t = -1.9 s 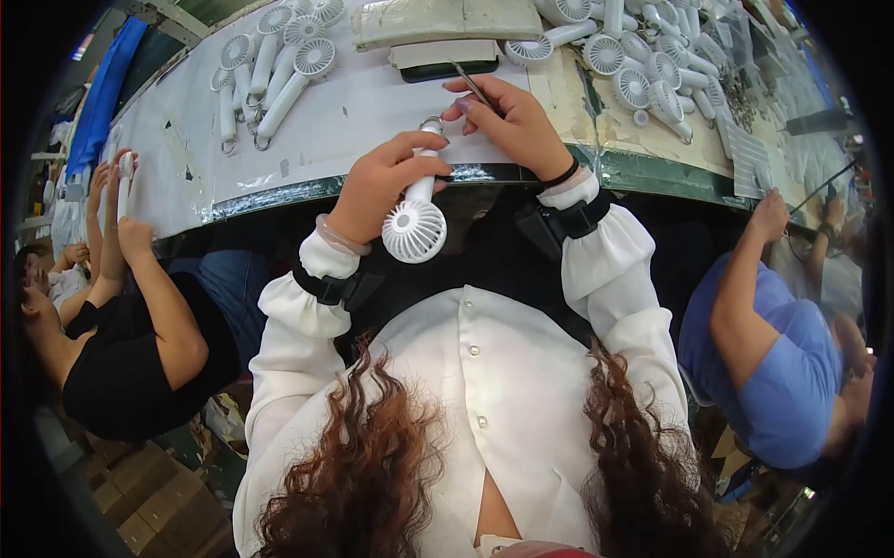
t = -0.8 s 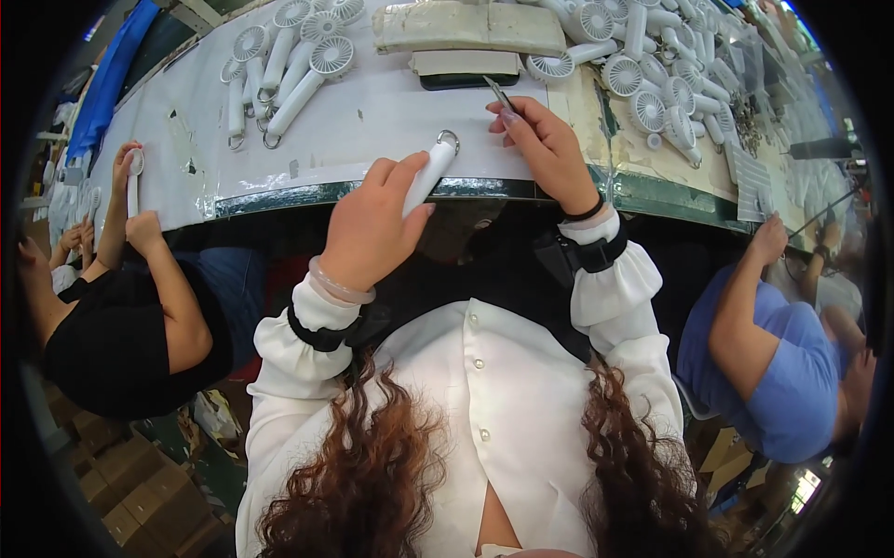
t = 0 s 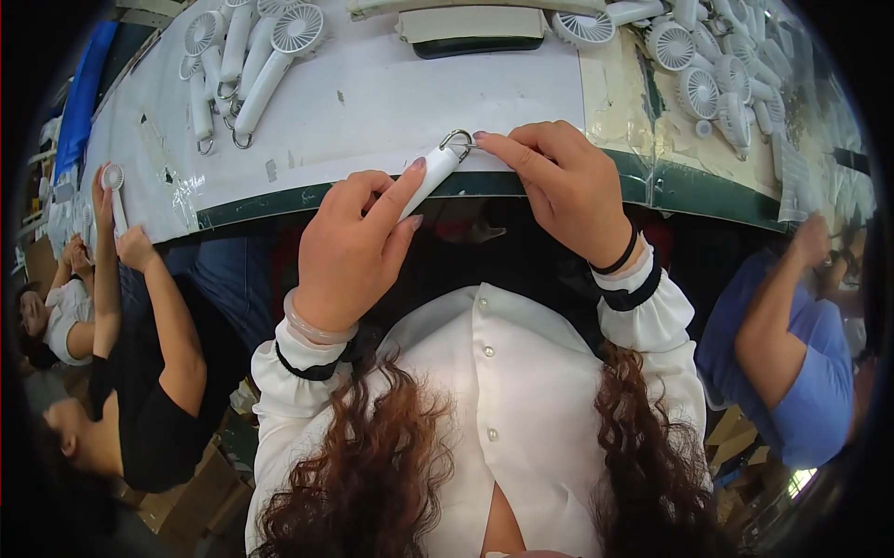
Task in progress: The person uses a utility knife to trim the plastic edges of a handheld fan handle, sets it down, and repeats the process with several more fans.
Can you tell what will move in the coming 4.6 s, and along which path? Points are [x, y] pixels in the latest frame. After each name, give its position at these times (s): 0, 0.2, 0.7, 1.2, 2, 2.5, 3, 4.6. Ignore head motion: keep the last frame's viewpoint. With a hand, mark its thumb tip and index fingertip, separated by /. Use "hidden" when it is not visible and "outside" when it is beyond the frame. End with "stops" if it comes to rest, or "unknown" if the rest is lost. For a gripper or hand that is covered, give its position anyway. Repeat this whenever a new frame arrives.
white handheld fan: [415, 191] [416, 191] [422, 194] [432, 198] [430, 210] [418, 205] hidden [414, 210]
metal utility knife: [486, 144] [484, 144] [463, 133] [448, 119] [436, 124] [478, 143] [471, 147] [473, 151]
left hand: [406, 219]/[423, 169] [404, 219]/[426, 167] [412, 227]/[433, 165] [427, 227]/[438, 155] [435, 234]/[439, 163] [418, 226]/[432, 159] unknown
right hand: [527, 160]/[486, 136] [528, 162]/[486, 133] [498, 153]/[466, 121] [481, 134]/[452, 104] [472, 139]/[438, 111] [521, 162]/[489, 135] [524, 172]/[482, 141] [522, 170]/[479, 142]

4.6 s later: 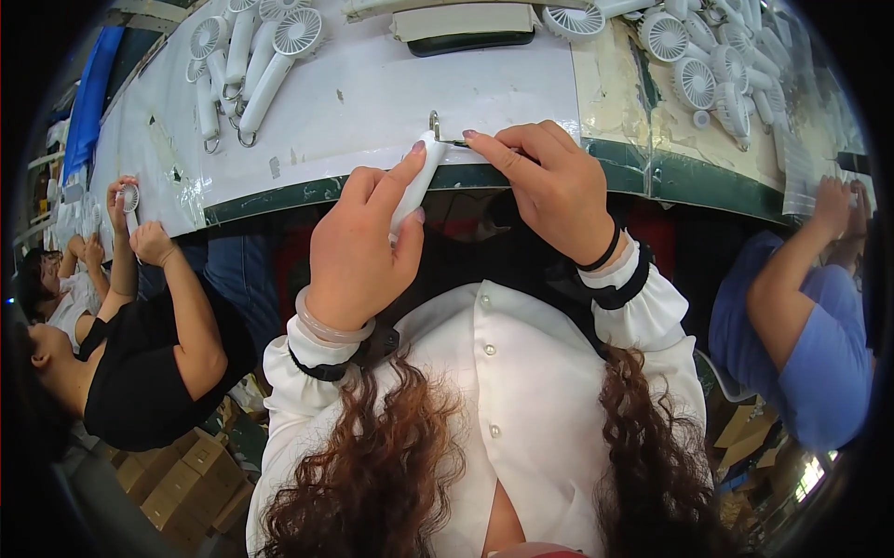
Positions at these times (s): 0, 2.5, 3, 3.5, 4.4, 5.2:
metal utility knife: [468, 145] [467, 144] [466, 145] [466, 147] [461, 116] [464, 113]
right hand: [517, 164]/[473, 136] [516, 163]/[472, 135] [513, 169]/[469, 140] [514, 173]/[469, 141] [492, 134]/[464, 101] [498, 132]/[471, 92]

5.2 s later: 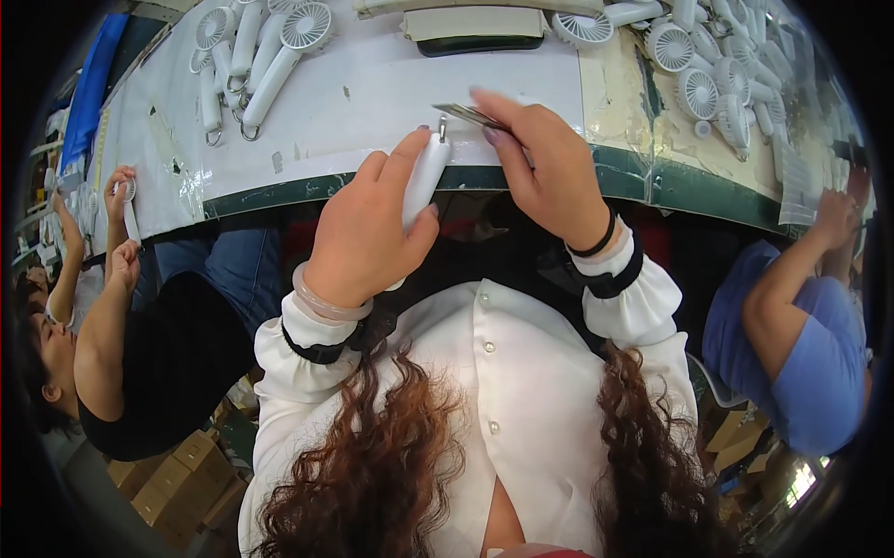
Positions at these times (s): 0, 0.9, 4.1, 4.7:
metal utility knife: [472, 116] [475, 150] stops
right hand: [504, 135]/[480, 95] [511, 166]/[482, 136] [514, 170]/[486, 142] [519, 169]/[484, 141]

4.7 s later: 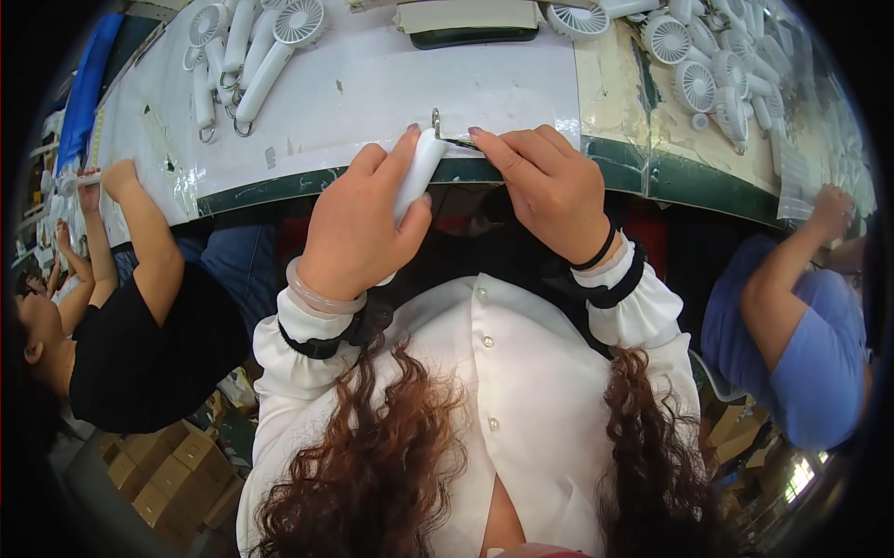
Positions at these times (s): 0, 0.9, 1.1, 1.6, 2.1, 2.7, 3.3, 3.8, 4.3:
white handheld fan: [411, 195] [414, 217] [406, 249] [410, 150] [393, 67] [437, 55] [426, 55] [428, 56] [435, 36]
metal utility knife: [469, 145] [505, 113] [463, 136] [469, 68] [496, 50] [540, 47] stops
left hand: [418, 204]/[412, 135] [422, 218]/[435, 162] [407, 248]/[451, 200] [375, 163]/[428, 110] [427, 82]/[408, 82] [464, 89]/[427, 83] [456, 88]/[418, 77] [440, 117]/[391, 71] [451, 56]/[433, 45]
right hand: [514, 161]/[477, 133] [482, 143]/[465, 96] [453, 179]/[429, 132] [445, 98]/[443, 77] [479, 67]/[484, 59] [541, 71]/[517, 54] stops

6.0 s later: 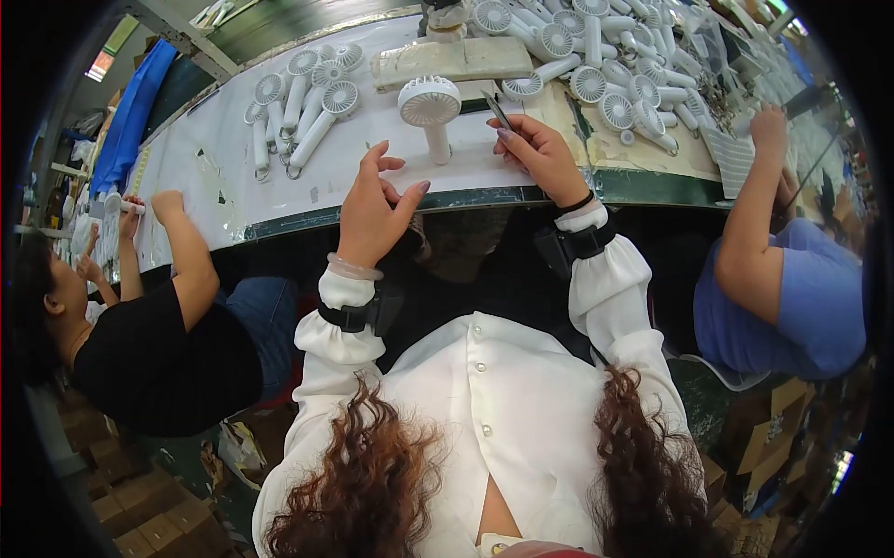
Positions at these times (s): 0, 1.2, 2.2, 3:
white handheld fan: [434, 126] [208, 152] [196, 152] [196, 152]
white handheld fan: [296, 95] [296, 95] [296, 93] [335, 105]
left hand: [424, 189]/[385, 147] [227, 157]/[215, 151] [301, 108]/[287, 101] [348, 112]/[354, 105]

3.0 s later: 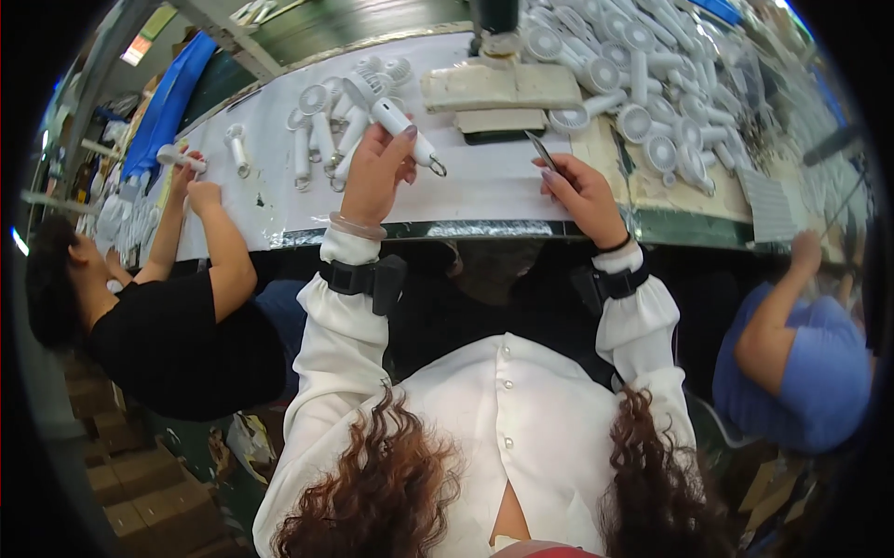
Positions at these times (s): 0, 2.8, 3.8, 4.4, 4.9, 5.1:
metal utility knife: [543, 153] [536, 152] [497, 171] [486, 176] [468, 167] [463, 172]
white handheld fan: [391, 120] [452, 168] [477, 226] [470, 233] [449, 226] [442, 234]
left hand: [404, 129]/[408, 121] [477, 180]/[472, 165] [456, 234]/[484, 215] [479, 235]/[471, 202] [455, 225]/[444, 202] [448, 232]/[437, 209]
right hand: [549, 174]/[535, 163] [541, 176]/[529, 160] [499, 183]/[496, 171] [492, 190]/[493, 179] [475, 185]/[479, 174] [466, 193]/[471, 180]

